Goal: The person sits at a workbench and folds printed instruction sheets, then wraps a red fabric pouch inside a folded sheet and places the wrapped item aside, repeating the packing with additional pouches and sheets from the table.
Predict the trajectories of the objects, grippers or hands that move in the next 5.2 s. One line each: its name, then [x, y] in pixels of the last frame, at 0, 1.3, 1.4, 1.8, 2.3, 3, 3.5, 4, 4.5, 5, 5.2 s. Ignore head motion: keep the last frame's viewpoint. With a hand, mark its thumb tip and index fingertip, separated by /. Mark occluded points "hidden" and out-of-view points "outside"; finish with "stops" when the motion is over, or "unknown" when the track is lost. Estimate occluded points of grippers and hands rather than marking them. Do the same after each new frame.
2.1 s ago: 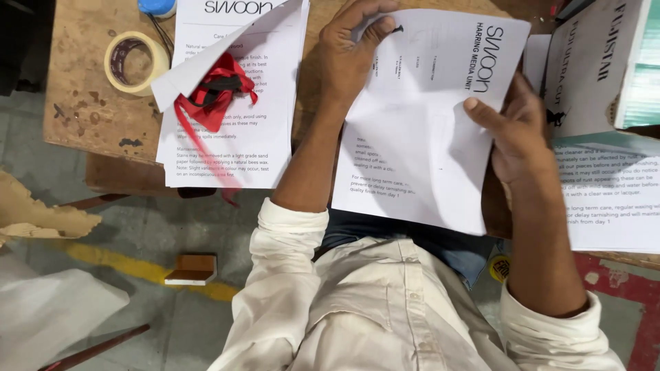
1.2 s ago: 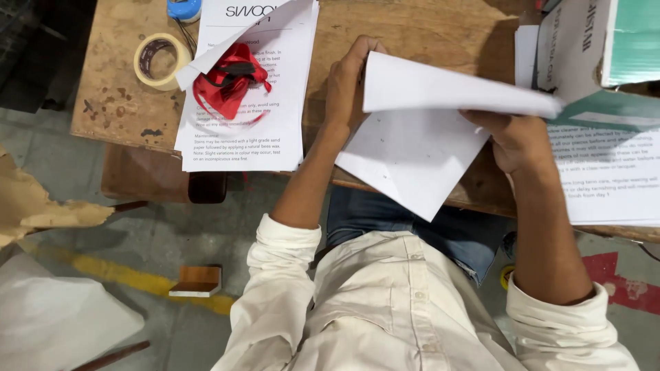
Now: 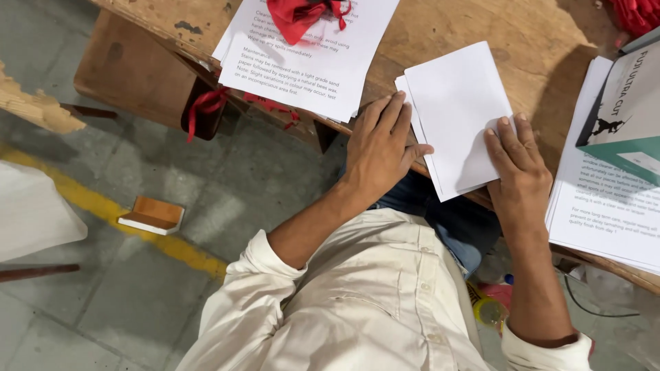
white instruction sheets set: [459, 118] [462, 125] [463, 126] [467, 127] [460, 134] [467, 129] [453, 165] [497, 93] [474, 137] [507, 154] [514, 156]
left hand: [431, 153]/[406, 106] [433, 144]/[435, 106] [432, 143]/[436, 107] [458, 143]/[452, 113] [463, 106]/[489, 69] [451, 94]/[483, 53] [456, 108]/[478, 101] [449, 77]/[445, 78] [435, 91]/[449, 90] [488, 106]/[489, 97] [494, 109]/[490, 97]
right hand: [500, 162]/[488, 133] [491, 179]/[478, 147] [491, 180]/[478, 147] [479, 185]/[476, 147] [489, 151]/[494, 122] [510, 173]/[531, 164] [492, 140]/[506, 127] [523, 142]/[525, 117] [516, 157]/[506, 140] [537, 145]/[542, 135] [547, 148]/[551, 137]

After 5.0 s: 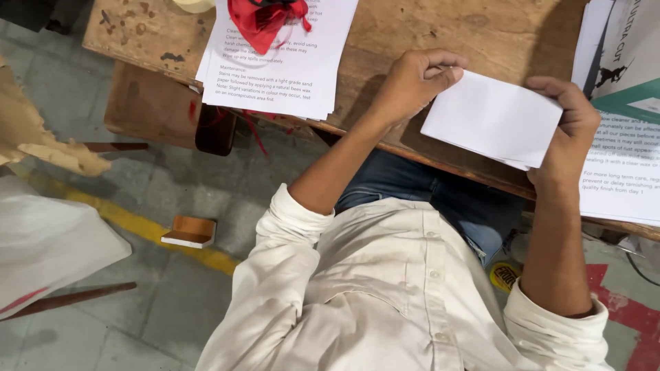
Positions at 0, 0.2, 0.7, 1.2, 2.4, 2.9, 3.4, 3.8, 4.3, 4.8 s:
white instruction sheets set: [492, 118] [500, 119] [507, 113] [517, 113] [528, 129] [472, 58] [456, 33] [383, 26] [477, 69] outside
red HARDWARE zip pouch: hidden hidden hidden hidden hidden hidden outside outside [545, 36] [505, 37]
left hand: [461, 73]/[464, 64] [468, 75]/[466, 63] [467, 69]/[466, 58] [472, 70]/[466, 70] [441, 95]/[460, 95] [413, 59]/[417, 56] [403, 42]/[402, 53] [354, 45]/[368, 39] [441, 73]/[458, 69] [436, 38]/[441, 34]
right hand: [522, 103]/[524, 92] [534, 104]/[536, 92] [585, 98]/[571, 77] [540, 102]/[566, 74] [575, 73]/[579, 93] unknown

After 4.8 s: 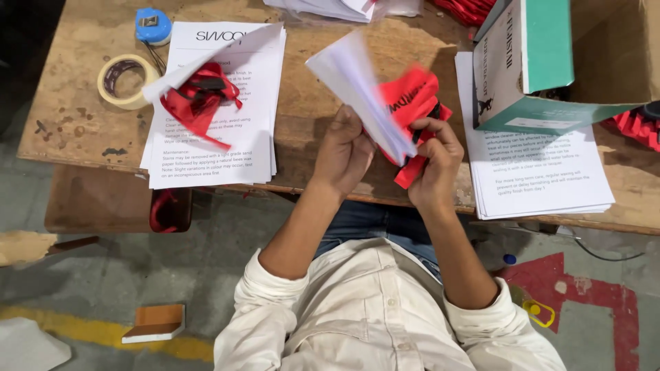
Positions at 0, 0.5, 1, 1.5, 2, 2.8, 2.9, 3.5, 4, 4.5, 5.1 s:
white instruction sheets set: [363, 95] [401, 77] [398, 83] [435, 95] [381, 138] [381, 138] [381, 138] [381, 138] [432, 121] [415, 126] [422, 118]
red HARDWARE zip pouch: [412, 108] [381, 131] [368, 49] [341, 97] [370, 94] [387, 117] [384, 115] [380, 116] [349, 102] [375, 98] [370, 106]
left hand: [358, 115]/[361, 113] [362, 75]/[358, 76] [357, 98]/[354, 70] [351, 96]/[353, 73] [343, 94]/[351, 68] [389, 139]/[384, 131] [377, 141]/[376, 135] [377, 145]/[368, 110] [339, 127]/[339, 94] [360, 136]/[367, 121] [365, 149]/[381, 135]
right hand: [423, 148]/[417, 125] [394, 143]/[407, 122] [407, 112]/[422, 50] [409, 131]/[414, 112] [410, 133]/[397, 145] [399, 143]/[395, 141] [401, 144]/[397, 141] [399, 138]/[401, 144] [445, 145]/[450, 138] [428, 143]/[430, 127] [419, 144]/[421, 128]

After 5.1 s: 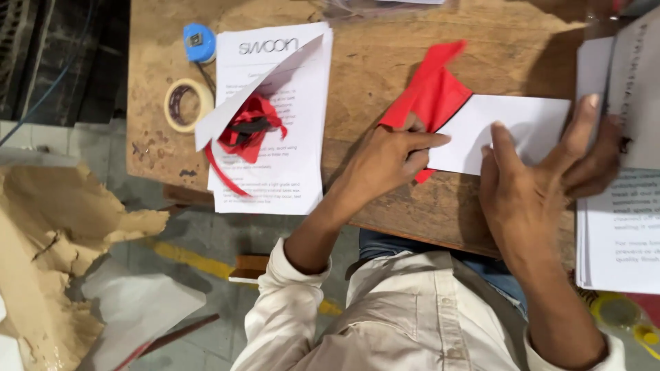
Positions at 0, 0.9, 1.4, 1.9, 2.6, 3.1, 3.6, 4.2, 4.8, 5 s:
white instruction sheets set: [497, 132] [471, 131] [485, 148] [481, 142] [470, 157] [469, 156] [482, 161] [463, 154] [457, 145] [455, 139]
red HARDWARE zip pouch: [428, 98] [415, 101] [421, 106] [420, 104] [422, 97] [388, 108] [422, 72] [428, 72] [411, 95] [420, 91]
left hand: [422, 154]/[444, 136] [419, 143]/[421, 120] [421, 151]/[415, 135] [409, 151]/[411, 131] [413, 146]/[408, 134] [433, 146]/[420, 129] [441, 147]/[450, 121] [438, 138]/[449, 114] [442, 146]/[449, 124] [438, 146]/[449, 126]
right hand: [494, 154]/[498, 135] [447, 153]/[438, 143] [432, 165]/[433, 156] [418, 165]/[431, 135] [484, 162]/[491, 144] [472, 158]/[474, 148] [478, 157]/[483, 158] [462, 187]/[462, 153] [449, 163]/[450, 152] [436, 152]/[456, 156]

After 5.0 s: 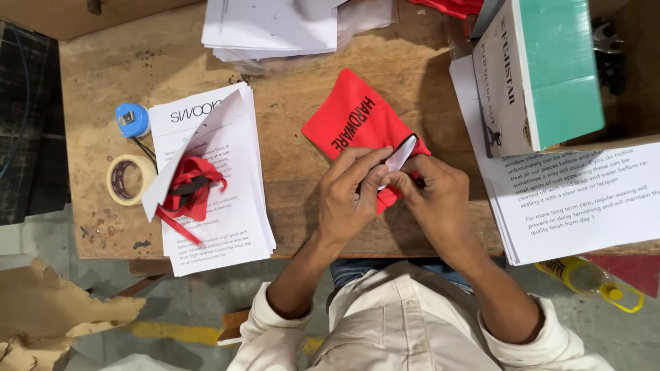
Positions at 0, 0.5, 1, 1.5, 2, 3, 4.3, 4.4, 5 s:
red HARDWARE zip pouch: [359, 124] [348, 135] [398, 162] outside outside outside hidden hidden hidden
left hand: [384, 166]/[388, 148] [372, 179]/[381, 163] [424, 231]/[422, 217] outside outside outside [441, 189]/[452, 175] [411, 185]/[414, 169] [310, 202]/[267, 185]
right hand: [387, 172]/[406, 172] [392, 165]/[417, 121] [454, 204]/[457, 176] outside outside outside [431, 173]/[419, 161] [387, 153]/[369, 139] [306, 177]/[298, 162]

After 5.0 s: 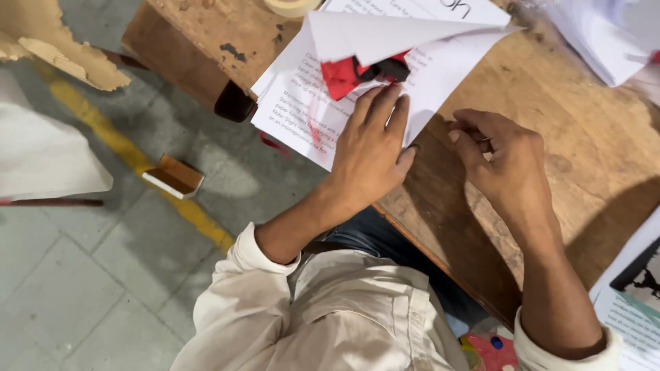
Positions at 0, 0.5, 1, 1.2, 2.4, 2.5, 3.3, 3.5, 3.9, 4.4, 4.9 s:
crumpled red fabric bundle with black zip: [361, 72] [361, 72] [361, 72] [361, 72] [363, 42] [370, 40] [360, 28] [367, 27] [368, 45] stops
Swoon wood care sheet: [361, 93] [361, 93] [361, 93] [361, 93] [388, 92] [392, 92] [468, 144] [496, 170] [524, 234] [529, 227] [534, 213]
left hand: [411, 152]/[400, 97] [407, 190]/[395, 115] [377, 202]/[395, 161] [376, 195]/[391, 158] [389, 89]/[372, 37] [383, 80]/[370, 32] [364, 68]/[360, 29] [378, 83]/[379, 37] [497, 237]/[563, 192] [509, 168]/[531, 100] [499, 168]/[540, 88]
right hand: [455, 135]/[459, 113] [443, 137]/[444, 116] [452, 135]/[454, 117] [452, 135]/[454, 117] [424, 86]/[412, 84] [425, 87]/[413, 82] [545, 138]/[537, 115] [538, 193]/[526, 164] [541, 233]/[548, 234] [522, 190]/[538, 161] [517, 169]/[544, 135]

